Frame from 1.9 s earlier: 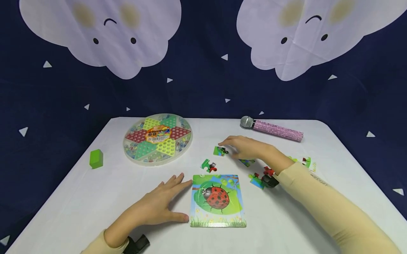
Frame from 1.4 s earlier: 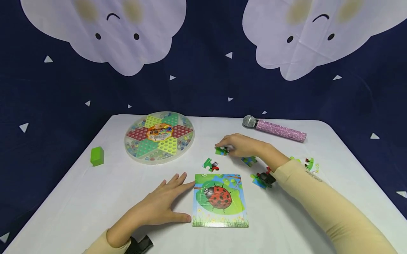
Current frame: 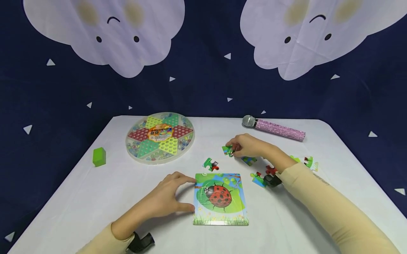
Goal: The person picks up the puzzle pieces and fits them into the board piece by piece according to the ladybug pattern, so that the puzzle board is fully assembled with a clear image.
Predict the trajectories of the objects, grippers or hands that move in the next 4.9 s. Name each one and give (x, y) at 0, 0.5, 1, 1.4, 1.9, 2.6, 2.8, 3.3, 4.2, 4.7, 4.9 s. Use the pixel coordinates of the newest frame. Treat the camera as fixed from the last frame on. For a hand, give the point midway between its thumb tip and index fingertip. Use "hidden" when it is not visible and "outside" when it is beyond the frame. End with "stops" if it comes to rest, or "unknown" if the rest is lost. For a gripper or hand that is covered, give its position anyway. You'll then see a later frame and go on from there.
green puzzle piece with ladybug head: (228, 150) (228, 150) (229, 150) (228, 152) (229, 152) (229, 152) (229, 153) (221, 165) (210, 178) (207, 187) (206, 188)
right hand: (230, 151) (230, 151) (231, 152) (231, 153) (232, 153) (232, 154) (231, 155) (225, 165) (214, 178) (210, 184) (209, 185)

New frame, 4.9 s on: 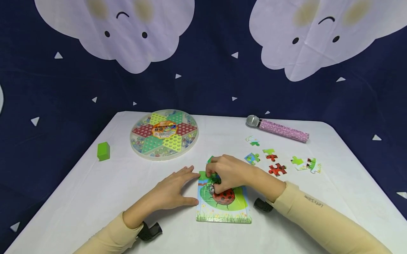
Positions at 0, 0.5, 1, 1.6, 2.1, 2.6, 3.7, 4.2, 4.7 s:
right hand: (213, 183) (211, 183) (211, 183) (209, 184) (210, 184) (210, 182) (242, 155) (260, 166) (265, 181)

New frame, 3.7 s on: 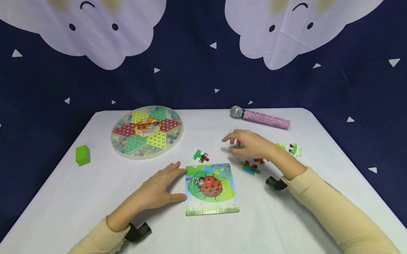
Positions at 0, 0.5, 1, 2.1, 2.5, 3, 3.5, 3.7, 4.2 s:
right hand: (227, 147) (245, 156) (250, 171) (248, 171) (251, 165) (250, 170) stops

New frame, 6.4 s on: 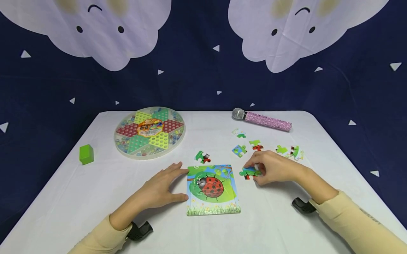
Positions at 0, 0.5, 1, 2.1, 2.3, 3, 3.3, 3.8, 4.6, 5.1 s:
blue-green puzzle piece with red tab: (249, 172) (232, 172) (215, 173) (213, 173) stops
right hand: (251, 174) (234, 173) (217, 175) (210, 178) (210, 178) (223, 152) (238, 146) (239, 151) (239, 152) (242, 154)

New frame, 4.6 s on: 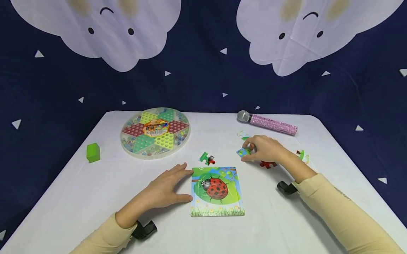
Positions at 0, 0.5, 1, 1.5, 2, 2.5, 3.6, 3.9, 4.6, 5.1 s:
blue corner puzzle piece with green leaves: (244, 152) (243, 154) (241, 155) (240, 155) (239, 156) (240, 155) (237, 159) (233, 164) (228, 174) (227, 176)
right hand: (244, 154) (246, 157) (249, 161) (243, 155) (242, 155) (241, 156) (240, 160) (236, 165) (230, 176) (230, 178)

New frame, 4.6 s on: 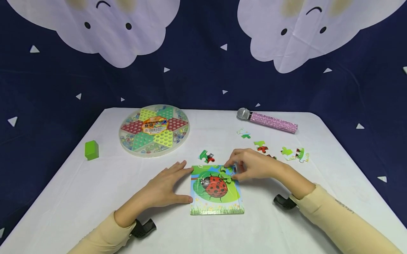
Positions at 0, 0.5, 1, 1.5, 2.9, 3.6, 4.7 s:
right hand: (229, 175) (229, 177) (228, 177) (228, 177) (221, 161) (207, 155) (204, 158)

